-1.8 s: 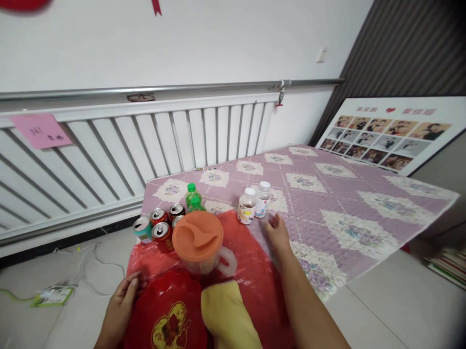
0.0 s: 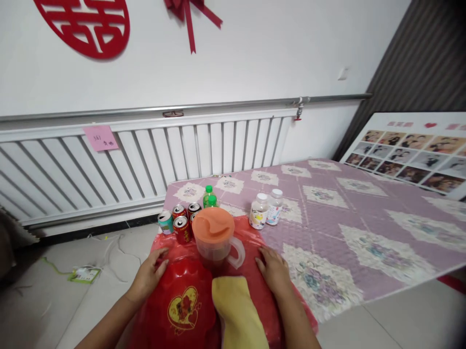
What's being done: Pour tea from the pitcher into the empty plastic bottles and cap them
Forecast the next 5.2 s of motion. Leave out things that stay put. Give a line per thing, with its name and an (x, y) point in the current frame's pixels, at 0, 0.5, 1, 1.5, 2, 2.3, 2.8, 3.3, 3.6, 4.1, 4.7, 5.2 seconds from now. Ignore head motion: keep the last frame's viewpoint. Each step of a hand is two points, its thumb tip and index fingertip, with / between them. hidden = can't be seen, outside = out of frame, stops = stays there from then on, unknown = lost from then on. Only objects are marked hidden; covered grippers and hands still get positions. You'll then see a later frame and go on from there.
green plastic bottle: (212, 207) (212, 207) (217, 204) (214, 178) (151, 216) (158, 274) (164, 296) (167, 286) (174, 286) stops
green bottle cap: (212, 200) (212, 200) (213, 197) (190, 159) (98, 199) (125, 247) (161, 269) (172, 268) (179, 269) (169, 270) stops
left hand: (168, 258)/(168, 249) (207, 200)/(210, 190) (212, 203)/(216, 200) (197, 164)/(197, 154) (113, 202)/(105, 187) (128, 253)/(129, 233) (156, 279)/(165, 262) (161, 289)/(165, 251) (173, 301)/(174, 260) (172, 296)/(172, 267) stops
right hand: (257, 257)/(256, 248) (262, 255)/(260, 247) (261, 256)/(259, 248) (261, 257)/(259, 249) (260, 255)/(258, 248) (265, 252)/(265, 247) (206, 290)/(211, 272) (171, 300)/(187, 265) (175, 300)/(187, 267) (159, 273)/(173, 251) (163, 275)/(174, 253) (163, 273)/(179, 246)

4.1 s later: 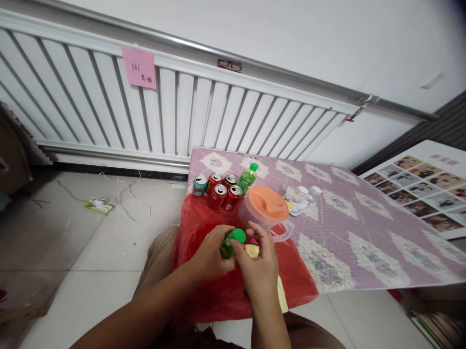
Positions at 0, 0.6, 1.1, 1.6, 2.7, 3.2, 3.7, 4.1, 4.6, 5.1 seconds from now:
green bottle cap: (239, 237) (238, 236) (238, 236) (238, 236) (239, 235) (277, 245) (301, 277) (295, 277) (289, 277) (294, 278)
right hand: (235, 238)/(247, 222) (237, 240)/(244, 224) (236, 239)/(251, 220) (237, 240)/(247, 220) (235, 240)/(250, 218) (277, 246)/(277, 242) (298, 271)/(297, 280) (287, 268)/(286, 276) (290, 268)/(291, 270) (298, 233)/(285, 230)

